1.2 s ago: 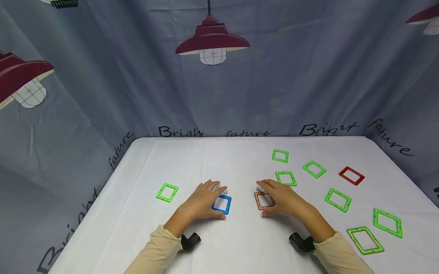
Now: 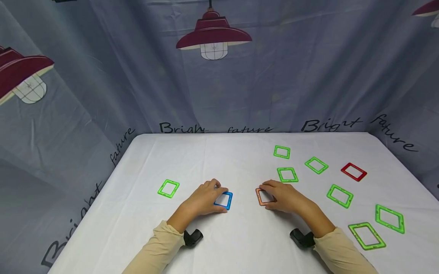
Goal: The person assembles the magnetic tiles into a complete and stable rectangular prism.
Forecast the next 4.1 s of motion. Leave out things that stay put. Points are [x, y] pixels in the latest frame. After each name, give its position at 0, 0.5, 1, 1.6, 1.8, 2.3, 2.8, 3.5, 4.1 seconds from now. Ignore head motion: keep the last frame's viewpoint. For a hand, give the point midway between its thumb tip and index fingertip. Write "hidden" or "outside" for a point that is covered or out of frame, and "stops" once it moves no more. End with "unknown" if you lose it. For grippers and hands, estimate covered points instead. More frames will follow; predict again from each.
blue square magnetic tile: [223, 200] [223, 200] [223, 199] [227, 199] [229, 199] [230, 201] stops
orange square magnetic tile: [265, 196] [266, 196] [264, 197] [258, 198] [257, 199] [253, 201] [251, 202] stops
right hand: [269, 197] [268, 198] [266, 197] [259, 199] [257, 200] [254, 202] [252, 203] stops

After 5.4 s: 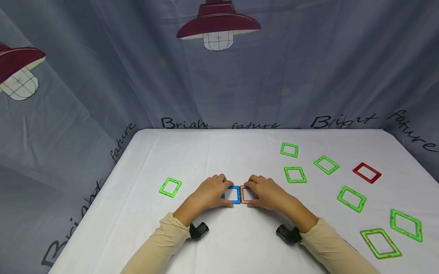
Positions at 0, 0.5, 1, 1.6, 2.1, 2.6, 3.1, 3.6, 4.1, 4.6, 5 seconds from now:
green square magnetic tile: [170, 187] [170, 187] [170, 187] [172, 186] [180, 183] [193, 182] [208, 185] [217, 189] [220, 189] stops
left hand: [238, 195] [199, 185] [181, 182] [180, 184] [187, 181] [203, 181] [218, 184] [226, 190] stops

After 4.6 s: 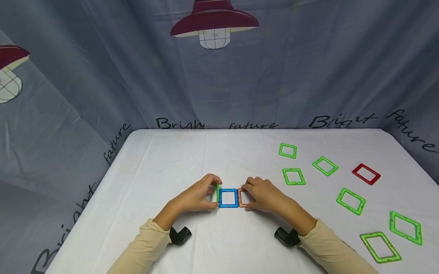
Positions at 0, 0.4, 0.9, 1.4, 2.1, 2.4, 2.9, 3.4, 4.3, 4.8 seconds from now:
green square magnetic tile: [294, 177] [294, 177] [294, 177] [294, 177] [293, 177] [293, 177] [288, 176] [272, 177] [267, 170] [244, 170]
right hand: [249, 199] [249, 199] [250, 199] [263, 188] [292, 178] [293, 179] [287, 177] [273, 175] [268, 168] [244, 169]

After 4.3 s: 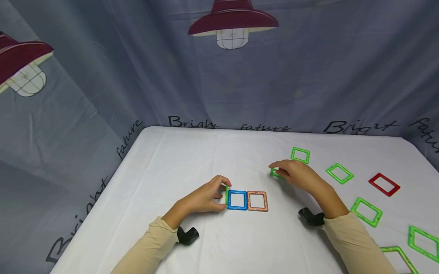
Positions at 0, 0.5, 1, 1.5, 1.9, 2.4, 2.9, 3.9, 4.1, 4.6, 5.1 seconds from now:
green square magnetic tile: [279, 174] [255, 173] [241, 175] [238, 179] [236, 184] stops
right hand: [280, 172] [255, 171] [239, 174] [238, 177] [236, 181] [236, 182] [237, 182] [261, 164] [272, 158] [295, 152] [303, 155]

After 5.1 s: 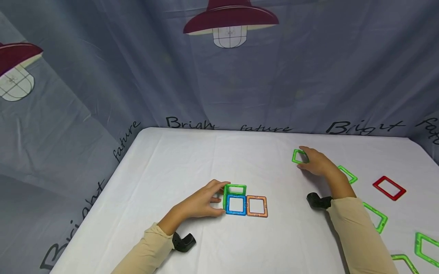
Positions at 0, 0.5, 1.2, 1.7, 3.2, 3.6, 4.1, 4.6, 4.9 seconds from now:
green square magnetic tile: [301, 157] [300, 159] [294, 165] [286, 171] [263, 185] [260, 187] [257, 189] stops
right hand: [304, 156] [304, 159] [298, 165] [288, 172] [264, 185] [260, 186] [257, 188] stops

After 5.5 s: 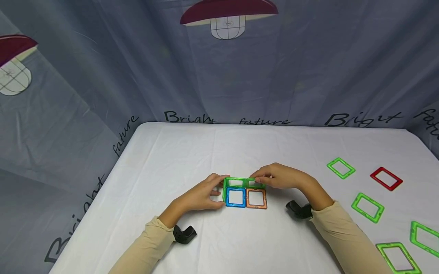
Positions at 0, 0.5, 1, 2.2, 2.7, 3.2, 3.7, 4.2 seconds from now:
green square magnetic tile: [341, 168] [341, 168] [341, 168] [341, 168] [340, 168] [339, 169] [310, 172] [296, 181]
right hand: [259, 182] [260, 181] [275, 168] [344, 163] unknown

